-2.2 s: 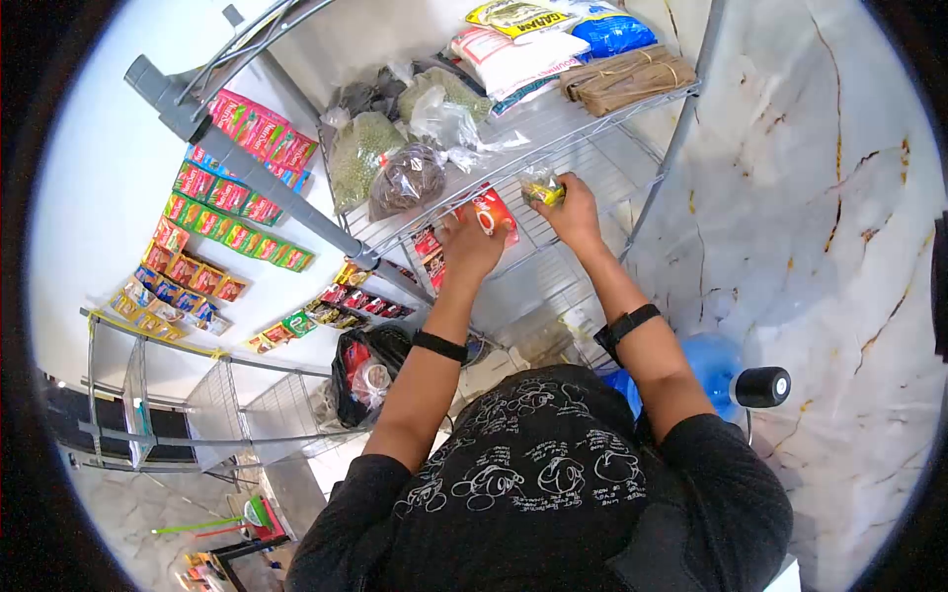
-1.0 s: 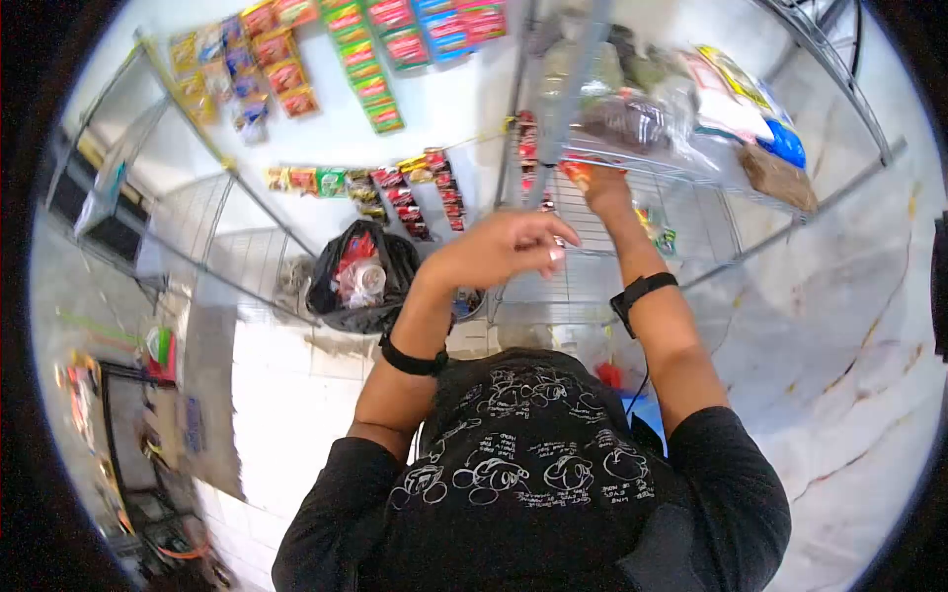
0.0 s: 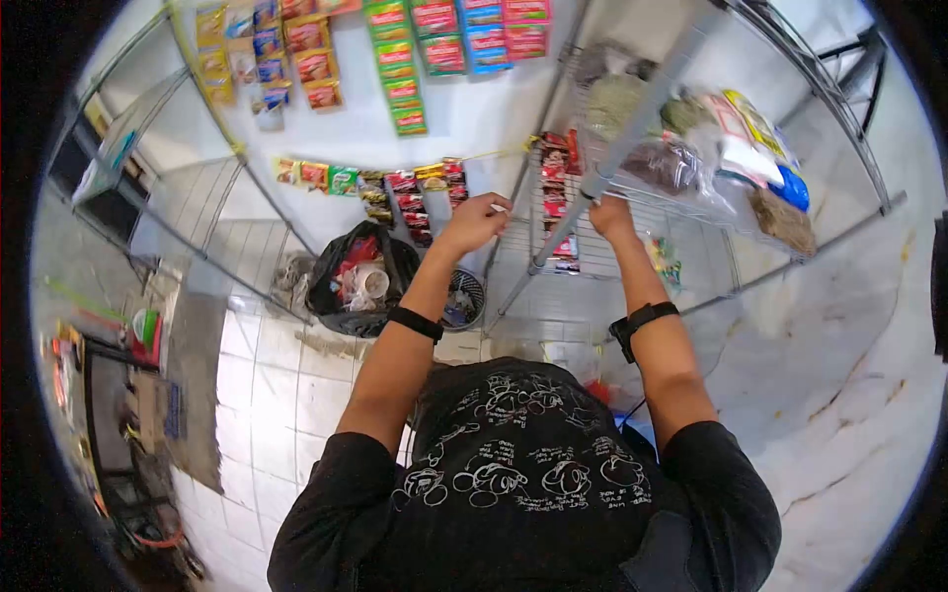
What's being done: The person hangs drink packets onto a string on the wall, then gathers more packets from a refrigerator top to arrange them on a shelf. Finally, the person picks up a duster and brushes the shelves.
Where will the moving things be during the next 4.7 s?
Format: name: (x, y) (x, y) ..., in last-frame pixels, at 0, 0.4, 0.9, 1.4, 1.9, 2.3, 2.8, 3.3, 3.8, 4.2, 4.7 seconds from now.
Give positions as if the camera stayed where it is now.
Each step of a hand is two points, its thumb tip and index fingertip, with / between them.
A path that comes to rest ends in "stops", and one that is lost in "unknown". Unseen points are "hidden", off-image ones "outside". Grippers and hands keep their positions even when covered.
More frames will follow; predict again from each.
yellow-green drink packet: (656, 255) (666, 248) (623, 213) (598, 206) (590, 190) (592, 192) (595, 195) (595, 195) (595, 195) (595, 195) hidden
dark green drink packets: (671, 271) (671, 271) (671, 271) (671, 271) (671, 271) (671, 246) (670, 237) (621, 229) (604, 226) (603, 227) (596, 221)
left hand: (508, 216)/(512, 209) (585, 283)/(591, 282) (602, 308)/(605, 295) (593, 310)/(596, 295) (602, 312)/(605, 296) (615, 306)/(616, 293) (626, 314)/(630, 304) (610, 276)/(612, 266) (602, 277)/(597, 256) (592, 263)/(592, 234) (595, 265)/(587, 242)
right hand: (589, 205)/(596, 195) (665, 257)/(693, 237) (612, 208)/(641, 205) (592, 221)/(607, 201) (584, 196)/(599, 200) (653, 238)/(676, 221) (643, 239)/(654, 226) (609, 220)/(612, 205) (596, 213)/(606, 203) (604, 207)/(608, 206) (596, 223)/(603, 213)

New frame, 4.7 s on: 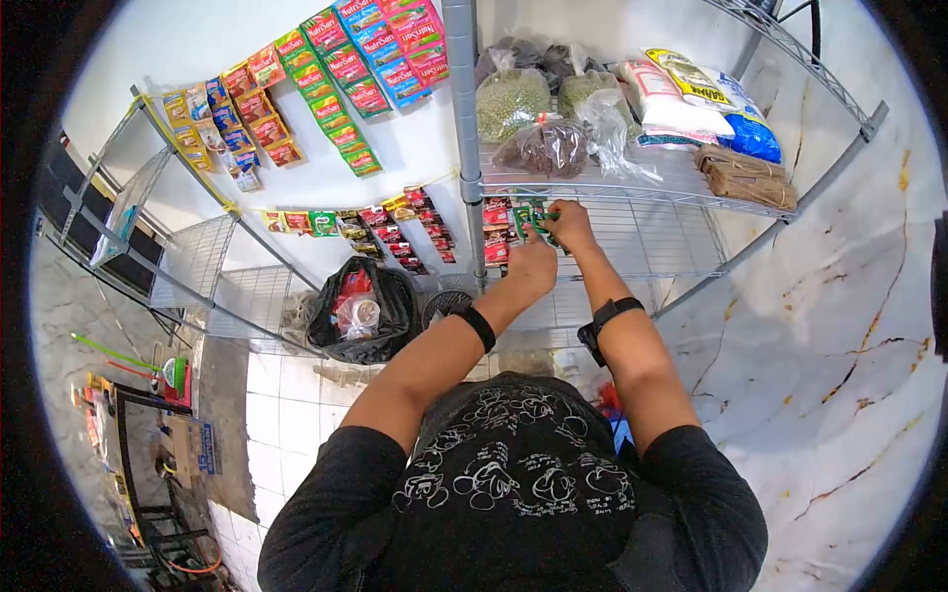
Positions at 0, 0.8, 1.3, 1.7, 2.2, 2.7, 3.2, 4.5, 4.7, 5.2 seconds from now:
left hand: (542, 267)/(533, 245) (543, 265)/(535, 238) (549, 270)/(537, 251) (547, 271)/(531, 265) (546, 264)/(531, 255) (551, 266)/(539, 259) (539, 273)/(533, 262) (547, 278)/(547, 268) (565, 305)/(570, 294) (519, 318)/(554, 348)
right hand: (544, 224)/(552, 212) (544, 229)/(563, 227) (536, 211)/(546, 208) (531, 199)/(542, 199) (535, 194)/(542, 192) (544, 221)/(552, 216) (545, 215)/(553, 210) (535, 208)/(546, 196) (540, 223)/(547, 206) (470, 335)/(503, 303)

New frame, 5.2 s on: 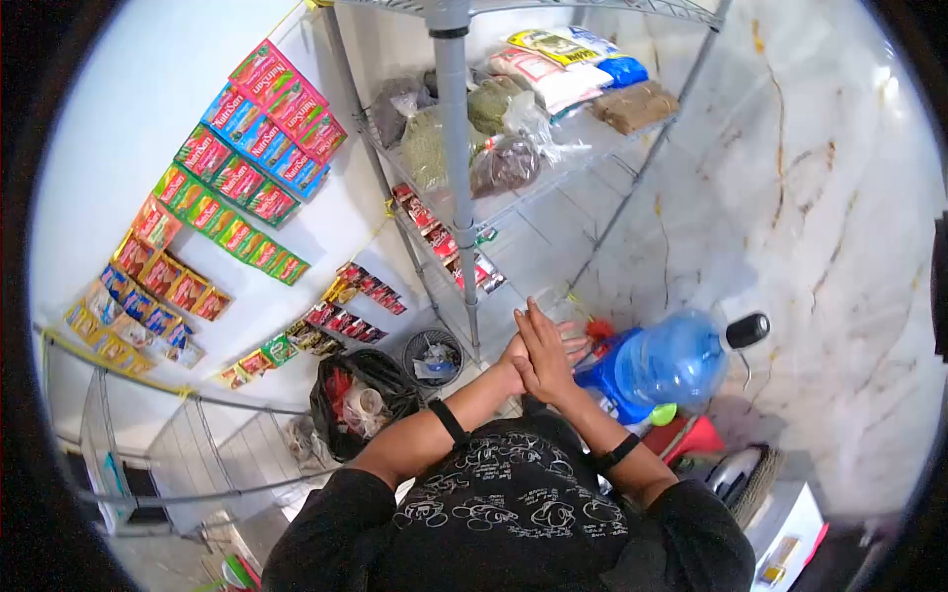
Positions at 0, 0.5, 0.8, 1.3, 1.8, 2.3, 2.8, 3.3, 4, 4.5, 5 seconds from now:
fluffy gray duster: hidden (739, 527) (739, 527) (753, 534) (780, 525) (703, 394) (572, 203) (627, 198) (605, 194) (615, 198) (646, 269)
left hand: (529, 315)/(571, 319) (563, 412)/(587, 407) (546, 464)/(557, 465) (571, 482)/(576, 481) (652, 530)/(657, 524) (660, 489)/(663, 486) (551, 408)/(562, 400) (561, 360)/(570, 355) (572, 340)/(578, 333) (578, 345)/(584, 339) (597, 381)/(602, 384)
right hand: (516, 352)/(525, 310) (550, 466)/(568, 450) (550, 543)/(561, 538) (675, 571)/(693, 573) (690, 561)/(699, 560) (671, 500)/(686, 480) (602, 296)/(607, 269) (633, 315)/(640, 286) (624, 298)/(630, 275) (631, 310)/(643, 281) (632, 416)/(652, 393)

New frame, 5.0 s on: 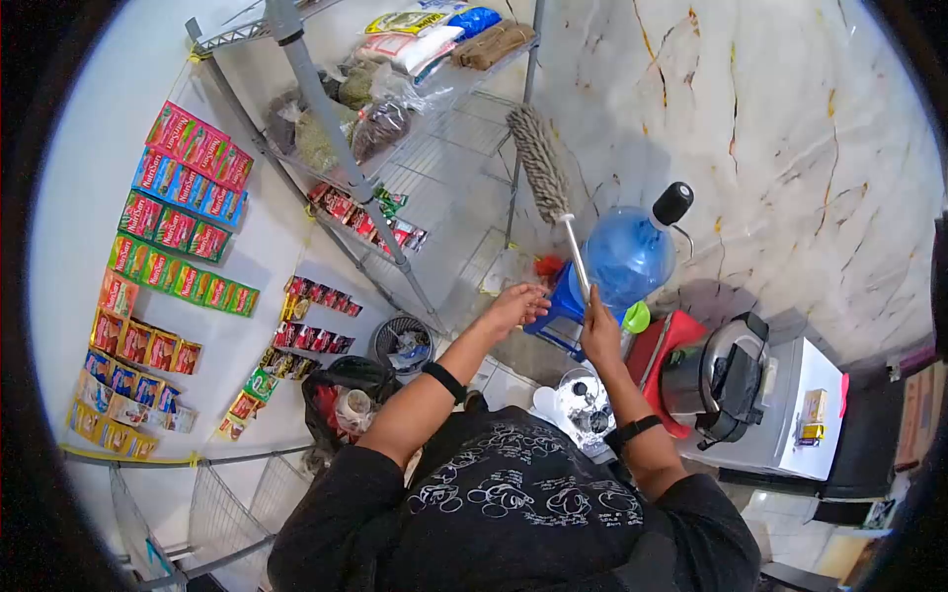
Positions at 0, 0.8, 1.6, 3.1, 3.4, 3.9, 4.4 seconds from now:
fluffy gray duster: (544, 175) (484, 332) (740, 363) (751, 375) stops
left hand: (538, 290)/(545, 292) (511, 351)/(525, 359) (711, 462)/(710, 450) (581, 541)/(604, 529) (598, 572)/(613, 552) (753, 509)/(752, 501) (810, 461)/(817, 443)
right hand: (588, 314)/(597, 285) (576, 429)/(570, 403) (688, 460)/(689, 461) (592, 586)/(595, 561) (613, 589)/(617, 572) (784, 485)/(783, 482) (810, 445)/(815, 433)

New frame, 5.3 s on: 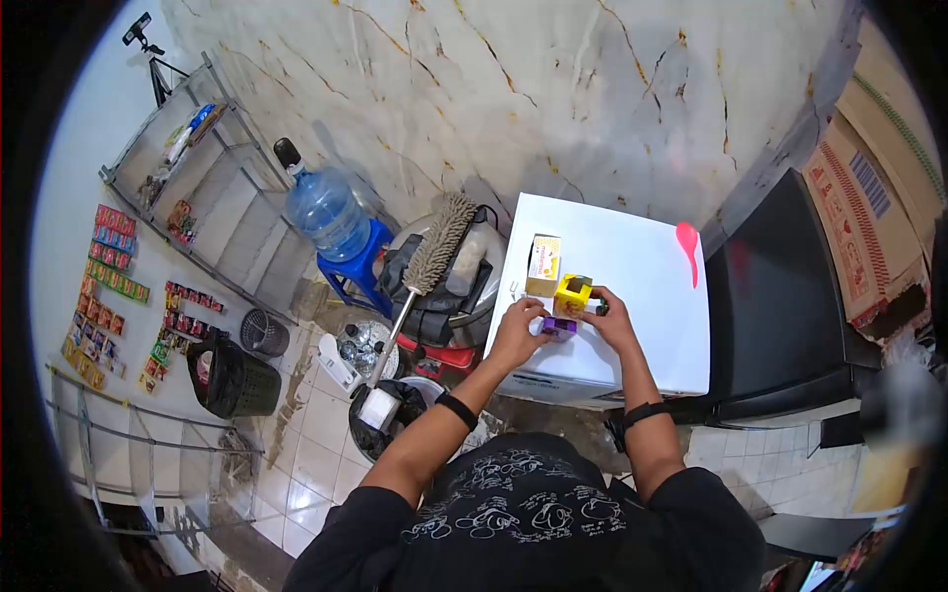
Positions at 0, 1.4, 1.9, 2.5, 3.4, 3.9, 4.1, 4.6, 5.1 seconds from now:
white and pale yellow box: (544, 262) (550, 238) (394, 267) (214, 347) (192, 221) (194, 196) stops
bright yellow box: (573, 295) (413, 314) (309, 354) (185, 408) (173, 251) (180, 219) (187, 206) stops
purple box: (557, 326) (449, 346) (343, 376) (205, 422) (183, 267) (188, 234) (195, 218) (206, 206) (202, 208)
left hand: (551, 338)/(544, 317) (443, 363)/(428, 339) (339, 398)/(326, 371) (202, 431)/(197, 417) (179, 273)/(176, 262) (184, 239)/(183, 228) (192, 223)/(189, 214) (203, 210)/(198, 206) (199, 211)/(194, 210)
right hand: (577, 316)/(582, 290) (549, 269)/(550, 265) (411, 300)/(399, 285) (221, 358)/(215, 353) (194, 227)/(195, 225) (197, 198)/(197, 196) (203, 186)/(201, 185) (210, 177)/(208, 177) (199, 188)/(202, 185)

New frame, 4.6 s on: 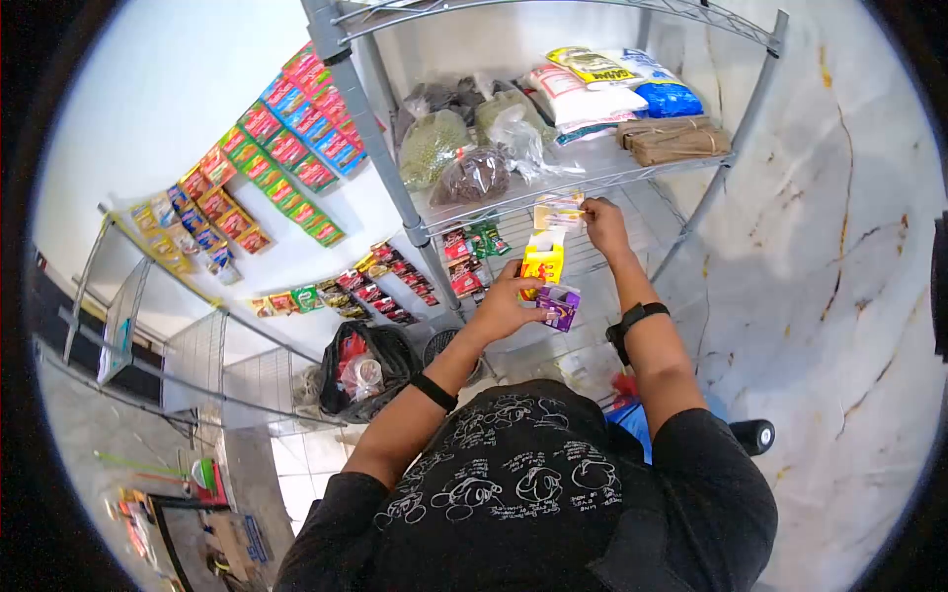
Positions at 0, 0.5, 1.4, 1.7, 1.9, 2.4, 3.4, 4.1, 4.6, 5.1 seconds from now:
bright yellow box: (542, 262) (524, 251) (515, 248) (524, 252) (519, 250) (518, 247) (547, 221) (535, 209) (565, 195) (575, 192)
purple box: (557, 306) (545, 295) (536, 294) (544, 297) (540, 296) (540, 291) (544, 291) (532, 274) (528, 265) (531, 260)
left hand: (548, 318)/(542, 288) (539, 307)/(525, 278) (530, 305)/(518, 275) (538, 308)/(526, 279) (535, 307)/(523, 277) (539, 302)/(522, 272) (544, 299)/(532, 274) (531, 282)/(518, 258) (529, 273)/(514, 249) (530, 265)/(513, 244)
right hand: (588, 215)/(584, 207) (552, 203)/(561, 200) (524, 187)/(517, 175) (539, 198)/(534, 192) (535, 204)/(528, 198) (532, 208)/(531, 210) (563, 226)/(560, 211) (535, 216)/(536, 195) (564, 184)/(569, 168) (561, 178)/(568, 171)

